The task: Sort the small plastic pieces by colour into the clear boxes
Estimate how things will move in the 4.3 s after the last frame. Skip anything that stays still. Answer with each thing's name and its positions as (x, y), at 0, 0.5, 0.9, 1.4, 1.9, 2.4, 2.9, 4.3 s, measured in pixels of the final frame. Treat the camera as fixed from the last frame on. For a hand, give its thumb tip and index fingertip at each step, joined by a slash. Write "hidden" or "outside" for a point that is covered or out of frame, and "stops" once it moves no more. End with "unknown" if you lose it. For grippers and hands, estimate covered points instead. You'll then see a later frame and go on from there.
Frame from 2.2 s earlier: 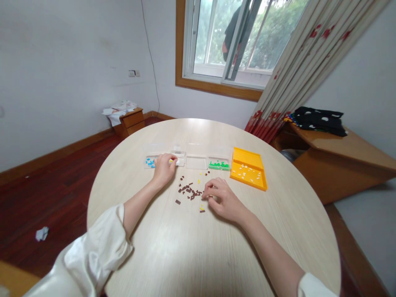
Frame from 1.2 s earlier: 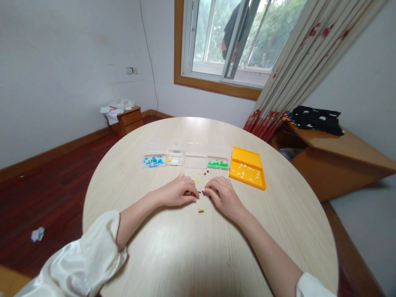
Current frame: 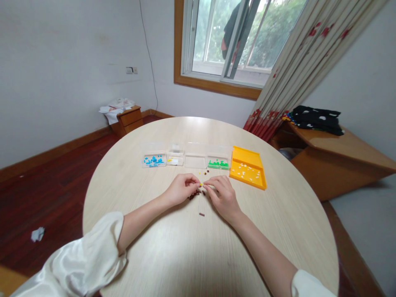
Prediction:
small yellow plastic piece: (202, 185) (202, 186) (202, 188) (171, 156) hidden hidden hidden hidden
left hand: (201, 185)/(200, 187) (205, 187)/(202, 186) (205, 190)/(203, 192) (172, 158)/(173, 159) (178, 163)/(180, 161) (195, 181)/(198, 181) (196, 185)/(198, 186) (172, 158)/(173, 159)
right hand: (205, 186)/(202, 186) (204, 188)/(199, 188) (204, 189)/(198, 187) (208, 186)/(203, 182) (204, 188)/(197, 180) (205, 186)/(198, 177) (210, 181)/(204, 173) (204, 183)/(199, 180)

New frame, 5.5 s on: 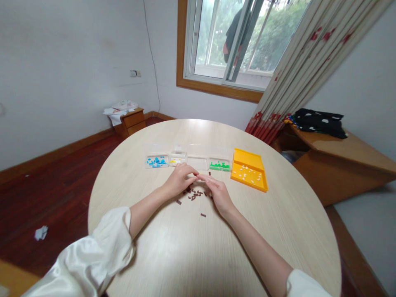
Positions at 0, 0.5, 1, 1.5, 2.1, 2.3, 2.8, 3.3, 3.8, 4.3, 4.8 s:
left hand: (198, 177)/(198, 177) (179, 161)/(180, 162) (176, 161)/(178, 160) (188, 169)/(189, 169) (196, 182)/(199, 181) (195, 180)/(199, 180) (197, 182)/(202, 179) (195, 179)/(196, 181) stops
right hand: (205, 177)/(195, 177) (201, 181)/(200, 174) (204, 180)/(200, 177) (204, 180)/(199, 176) (207, 183)/(200, 178) (208, 182)/(200, 177) (209, 182)/(202, 175) (208, 183)/(200, 179) stops

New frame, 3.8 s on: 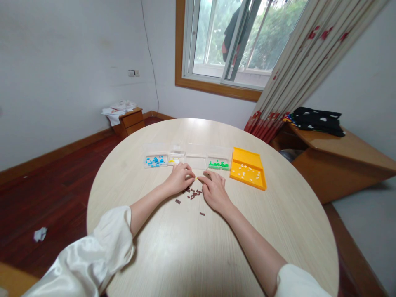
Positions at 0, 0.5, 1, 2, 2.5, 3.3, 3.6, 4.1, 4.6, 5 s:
tiny yellow plastic piece: (196, 178) (195, 178) (196, 178) (195, 179) (177, 159) hidden hidden hidden hidden hidden
left hand: (195, 179)/(195, 180) (194, 178)/(195, 180) (195, 179)/(195, 180) (194, 179)/(194, 181) (178, 160)/(179, 161) (177, 159)/(174, 166) (180, 165)/(177, 173) (178, 173)/(182, 176) (184, 171)/(189, 164) (186, 172)/(190, 169)
right hand: (205, 184)/(197, 179) (205, 184)/(196, 178) (205, 184)/(196, 179) (204, 185)/(195, 181) (207, 182)/(199, 177) (223, 178)/(214, 172) (214, 179)/(207, 172) (216, 180)/(207, 179) (214, 180)/(206, 177) (211, 182)/(203, 179)

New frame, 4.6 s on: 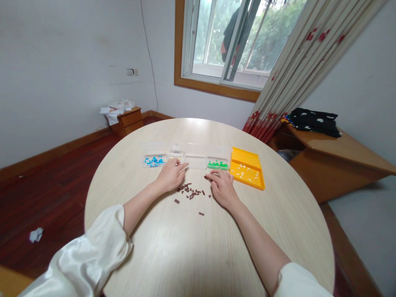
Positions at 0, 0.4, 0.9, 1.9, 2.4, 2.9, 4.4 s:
left hand: (183, 171)/(188, 164) (185, 172)/(189, 169) (185, 174)/(188, 172) (183, 179)/(177, 182) (182, 178)/(182, 180) (181, 177)/(182, 179) (178, 176)/(180, 178)
right hand: (214, 180)/(205, 177) (210, 182)/(202, 179) (207, 185)/(201, 184) (202, 185)/(200, 186) (202, 184)/(200, 187) (202, 185)/(200, 187) (209, 176)/(204, 175)

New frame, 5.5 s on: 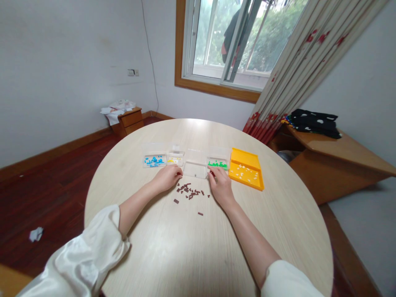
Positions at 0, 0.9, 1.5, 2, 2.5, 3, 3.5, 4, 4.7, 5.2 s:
small brown plastic piece: (209, 171) (199, 173) stops
thin brown plastic piece: hidden hidden (212, 181) (210, 181) (209, 179) (204, 173) hidden hidden hidden hidden
left hand: (180, 176)/(182, 178) (185, 164)/(187, 165) (188, 165)/(187, 169) (184, 166)/(178, 174) (185, 174)/(181, 179) (199, 185)/(198, 181) (198, 183)/(200, 185) stops
right hand: (210, 173)/(205, 167) (217, 175)/(209, 166) (223, 178)/(216, 177) (211, 181)/(209, 184) (212, 179)/(207, 179) (204, 173)/(203, 170) (199, 175)/(198, 171) stops

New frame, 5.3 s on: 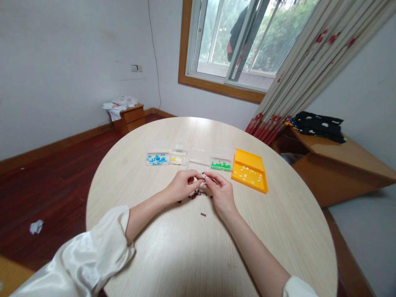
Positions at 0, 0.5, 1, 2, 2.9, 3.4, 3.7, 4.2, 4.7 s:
thin brown plastic piece: hidden hidden hidden (202, 176) (202, 176) (201, 177) (199, 175) (196, 171) (191, 166)
left hand: (202, 181)/(204, 183) (201, 181)/(203, 182) (201, 180)/(204, 182) (200, 179)/(202, 182) (201, 178)/(202, 182) (200, 179)/(199, 185) (200, 181)/(199, 186) (194, 174)/(195, 178) (190, 168)/(190, 171)
right hand: (205, 177)/(204, 174) (205, 176)/(204, 172) (205, 176)/(205, 172) (204, 179)/(200, 177) (204, 178)/(202, 178) (205, 178)/(202, 180) (207, 178)/(204, 180) (212, 172)/(210, 170) (214, 173)/(210, 165)

